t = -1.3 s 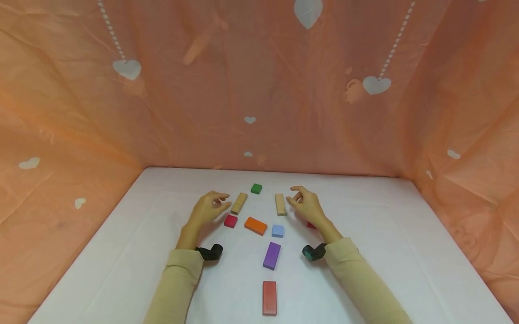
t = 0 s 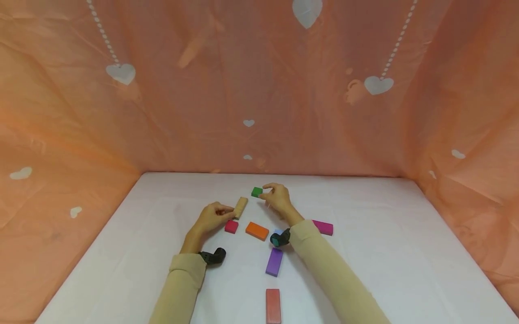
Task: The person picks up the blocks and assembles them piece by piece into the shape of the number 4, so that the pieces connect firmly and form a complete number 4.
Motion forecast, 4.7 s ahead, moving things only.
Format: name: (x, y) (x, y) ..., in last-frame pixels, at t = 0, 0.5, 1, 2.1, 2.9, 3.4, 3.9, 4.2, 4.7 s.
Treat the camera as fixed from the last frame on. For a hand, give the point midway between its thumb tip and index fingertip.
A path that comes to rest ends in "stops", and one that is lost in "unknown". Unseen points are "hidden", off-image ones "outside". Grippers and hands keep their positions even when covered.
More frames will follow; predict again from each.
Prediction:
left hand: (230, 213) (230, 214) (230, 214) (234, 216) (236, 216) (237, 216) stops

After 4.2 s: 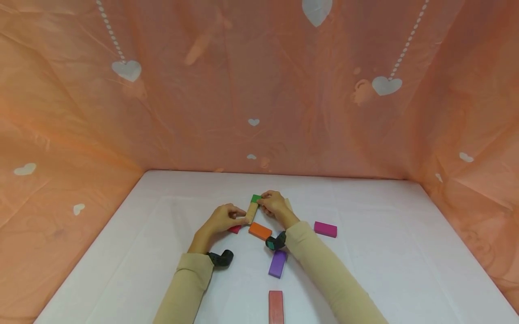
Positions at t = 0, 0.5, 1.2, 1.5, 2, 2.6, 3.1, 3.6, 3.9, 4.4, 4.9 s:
left hand: (243, 218) (243, 218) (236, 217) (233, 221) (231, 225) (228, 225) (228, 226) (229, 227) (230, 226) (233, 227) (234, 228)
right hand: (255, 200) (256, 199) (258, 205) (260, 214) (264, 224) (264, 234) (265, 236) (265, 237) (266, 236) stops

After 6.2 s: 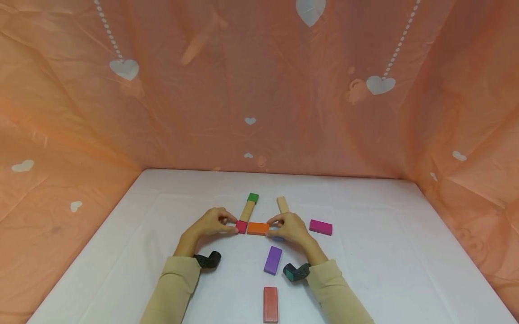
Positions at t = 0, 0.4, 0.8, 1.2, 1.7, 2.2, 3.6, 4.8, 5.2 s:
left hand: (233, 228) (233, 228) (234, 227) (236, 225) (242, 227) (247, 229) stops
right hand: (263, 230) (264, 230) (263, 229) (263, 230) (263, 230) (266, 229) (280, 237) stops

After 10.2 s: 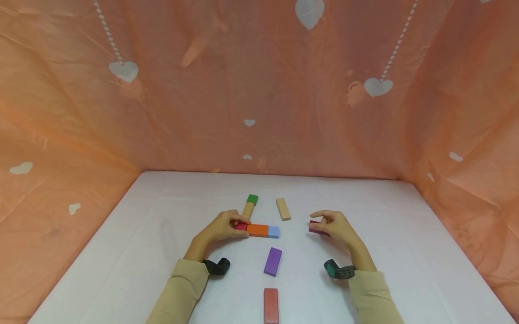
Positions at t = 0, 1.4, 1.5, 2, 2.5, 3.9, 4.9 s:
magenta rectangular block: (319, 228) (320, 228) (320, 228) (320, 228) (319, 227) (311, 229) (307, 229)
right hand: (308, 222) (322, 228) (322, 229) (322, 228) (321, 228) (313, 229) (310, 229)

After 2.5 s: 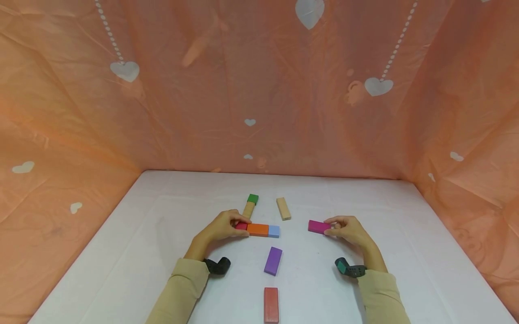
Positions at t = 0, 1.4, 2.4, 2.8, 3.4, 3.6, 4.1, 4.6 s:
magenta rectangular block: (319, 227) (311, 228) (307, 228) (306, 229) (303, 230) stops
right hand: (321, 228) (313, 229) (310, 228) (308, 229) (306, 229) stops

